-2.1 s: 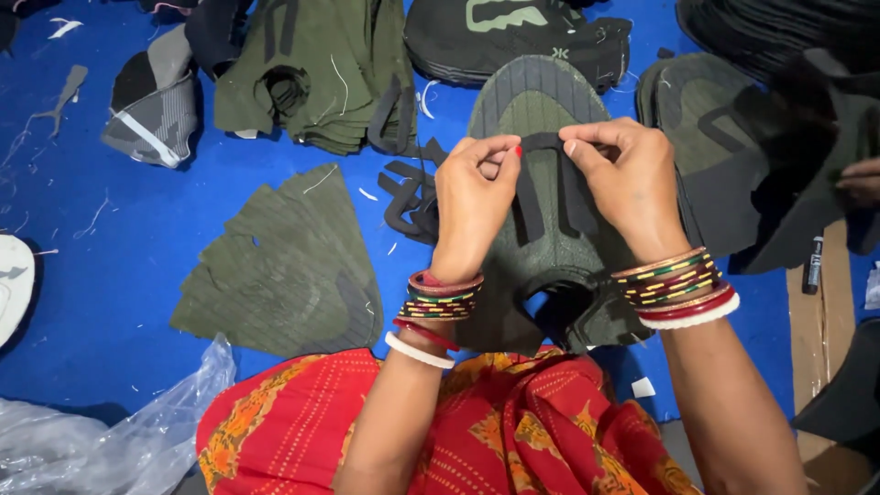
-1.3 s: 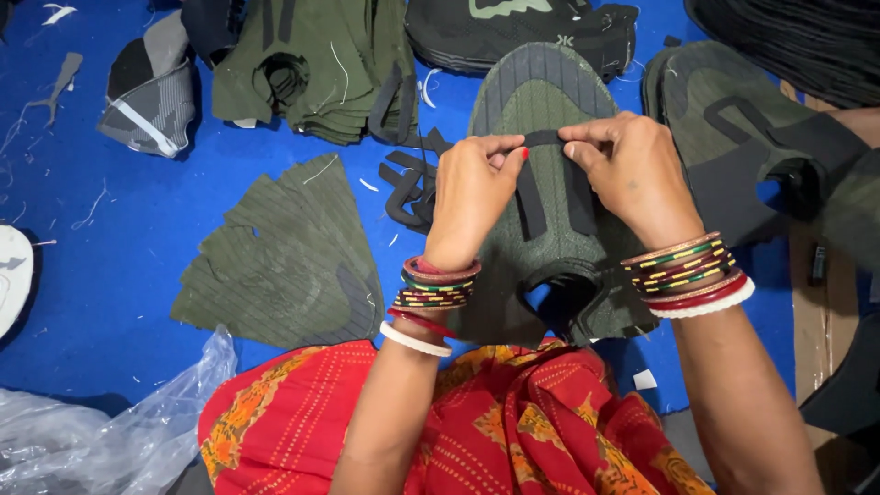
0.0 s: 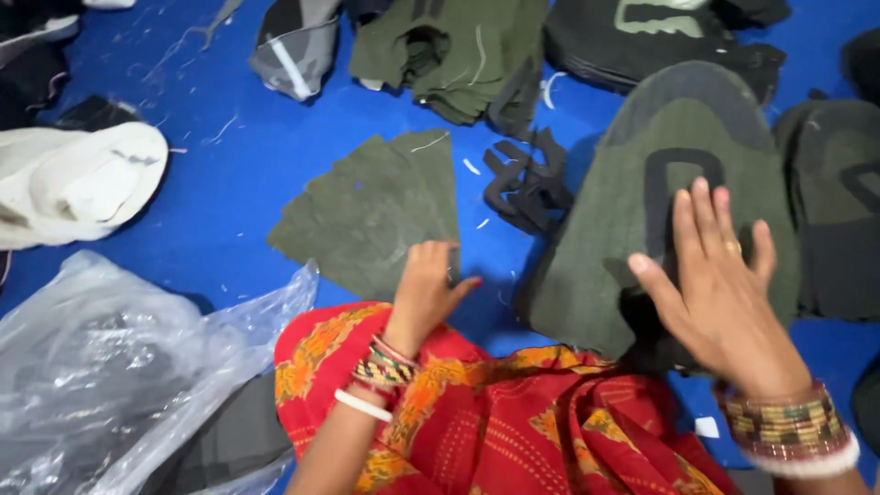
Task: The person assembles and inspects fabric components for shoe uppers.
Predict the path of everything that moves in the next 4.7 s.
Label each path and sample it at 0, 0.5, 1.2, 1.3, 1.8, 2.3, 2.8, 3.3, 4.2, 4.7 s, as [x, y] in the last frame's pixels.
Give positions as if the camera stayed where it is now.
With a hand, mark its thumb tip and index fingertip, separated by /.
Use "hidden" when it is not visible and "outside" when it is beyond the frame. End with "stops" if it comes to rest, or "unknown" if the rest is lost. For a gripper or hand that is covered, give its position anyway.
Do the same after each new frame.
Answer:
olive green shoe upper with grey toe: [369, 227] [369, 227] [363, 212] [363, 211] [367, 212] [291, 166] [313, 183] [417, 264] [697, 219] [698, 207]
left hand: [479, 280]/[462, 245] [446, 294]/[420, 255] [413, 257]/[407, 252] [410, 255]/[403, 249] [374, 210]/[367, 203] [202, 105]/[194, 85] unknown
right hand: [635, 262]/[677, 195] [441, 365]/[443, 329] [434, 324]/[435, 296] [427, 316]/[428, 273] [423, 304]/[424, 270] [428, 298]/[419, 262] [442, 275]/[440, 247] [637, 324]/[653, 289] [762, 228]/[814, 173] outside

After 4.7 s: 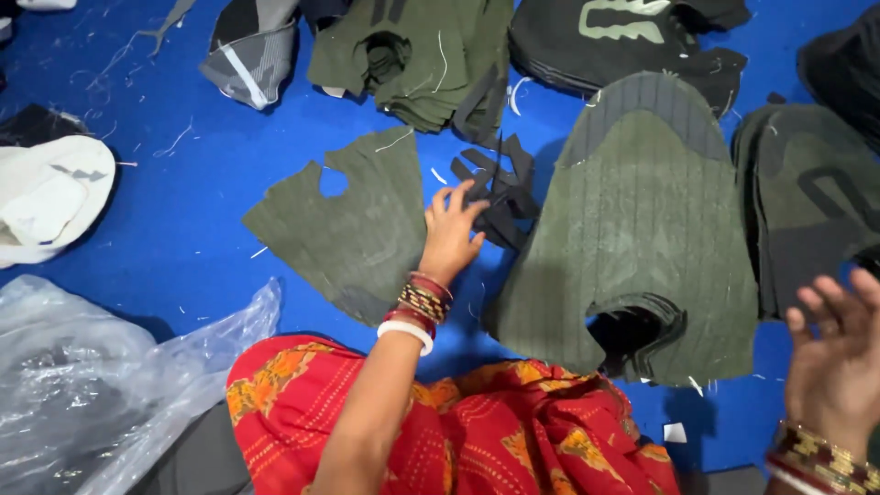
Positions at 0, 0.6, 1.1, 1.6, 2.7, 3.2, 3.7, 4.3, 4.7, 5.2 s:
olive green shoe upper with grey toe: [355, 231] [355, 231] [355, 231] [355, 231] [355, 231] [355, 231] [355, 231] [355, 231] [355, 231] [322, 242]
black U-shaped fabric strip: hidden [489, 158] [484, 255] [502, 293] [789, 300] [643, 207] [630, 196] [658, 204] stops
black U-shaped fabric strip: hidden [489, 158] [485, 255] [499, 291] [471, 165] hidden hidden hidden hidden hidden
left hand: [481, 231]/[483, 200] [471, 152]/[451, 120] [467, 246]/[437, 213] [468, 255]/[458, 231] [481, 161]/[452, 137] [615, 189]/[614, 155] [606, 175]/[609, 157] [597, 331]/[612, 269] [409, 319]/[392, 286] [390, 284]/[394, 289]
right hand: outside/[854, 283] [817, 296]/[801, 281] [512, 249]/[524, 212] [554, 269]/[553, 260] [861, 302]/[866, 288] [693, 179]/[696, 159] [671, 173]/[668, 156] [659, 315]/[670, 255] [425, 382]/[421, 371] [400, 340]/[384, 309]

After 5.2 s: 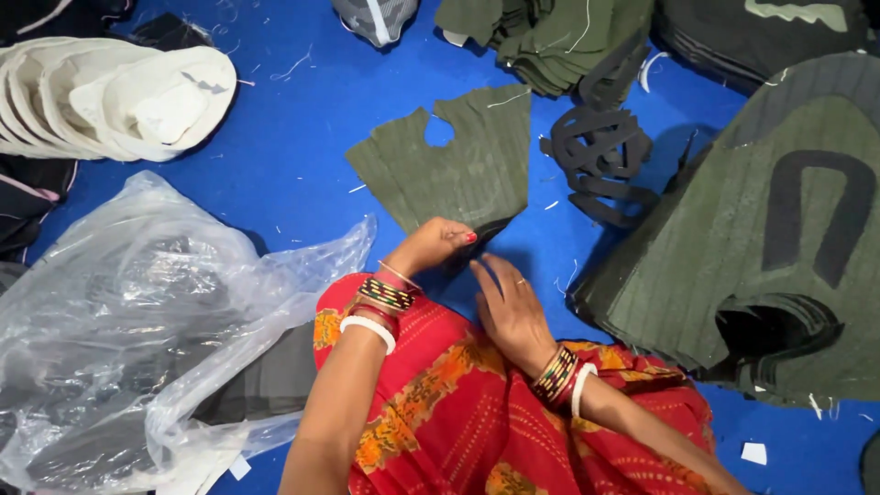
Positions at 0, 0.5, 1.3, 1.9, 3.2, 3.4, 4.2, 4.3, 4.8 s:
olive green shoe upper with grey toe: [447, 176] [457, 165] outside [526, 243] outside outside stops
black U-shaped fabric strip: hidden hidden hidden hidden hidden hidden [868, 72] outside outside
left hand: [472, 237]/[474, 244] [449, 197]/[451, 202] outside [404, 210]/[409, 145] [726, 200]/[737, 155] [661, 196]/[668, 160] [778, 118]/[833, 61] [872, 224]/outside [853, 220]/[854, 176]
right hand: [483, 295]/[475, 260] [506, 289]/[493, 260] [518, 297]/[509, 262] [584, 337]/[739, 276] outside outside outside outside outside

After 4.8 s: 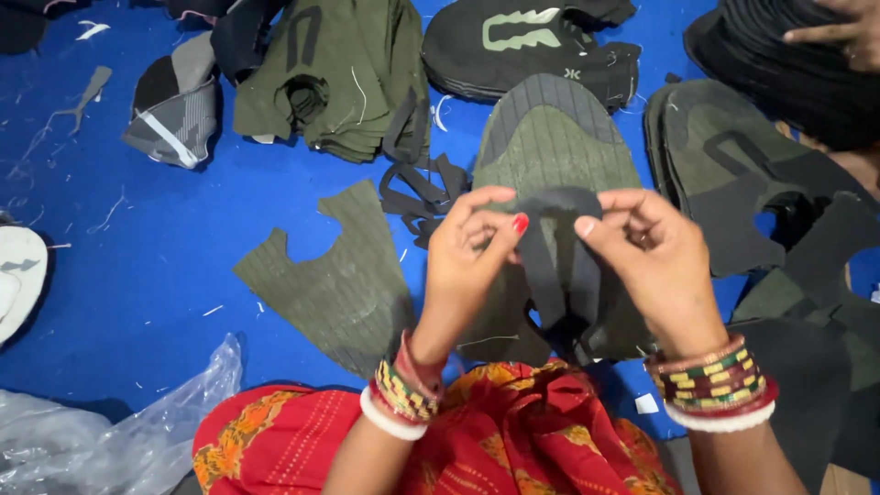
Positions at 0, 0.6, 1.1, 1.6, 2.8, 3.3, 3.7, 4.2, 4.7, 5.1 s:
olive green shoe upper with grey toe: [337, 286] [337, 286] [337, 286] [337, 286] [549, 215] [573, 213] stops
black U-shaped fabric strip: [561, 247] [549, 192] [554, 194] [551, 216] hidden hidden hidden hidden hidden hidden
black U-shaped fabric strip: hidden hidden hidden hidden hidden hidden [448, 181] [441, 260] [474, 314] [567, 386]
black U-shaped fabric strip: hidden hidden hidden hidden hidden hidden [450, 180] [441, 257] [441, 304] [377, 274]
left hand: [520, 228]/[510, 195] [517, 177]/[519, 158] [556, 222]/[546, 158] [471, 367]/[457, 318] [436, 301]/[430, 233] [440, 233]/[433, 210] [450, 191]/[447, 179] [403, 291]/[410, 289] [445, 337]/[441, 322] [417, 327]/[365, 279]
right hand: [585, 226]/[592, 206] [571, 174]/[569, 158] [564, 216]/[563, 159] [538, 368]/[539, 312] [649, 223]/[661, 202] [709, 183]/[735, 156] [777, 234]/[755, 215] [498, 284]/[485, 255] [485, 319]/[505, 323] [584, 356]/[581, 356]

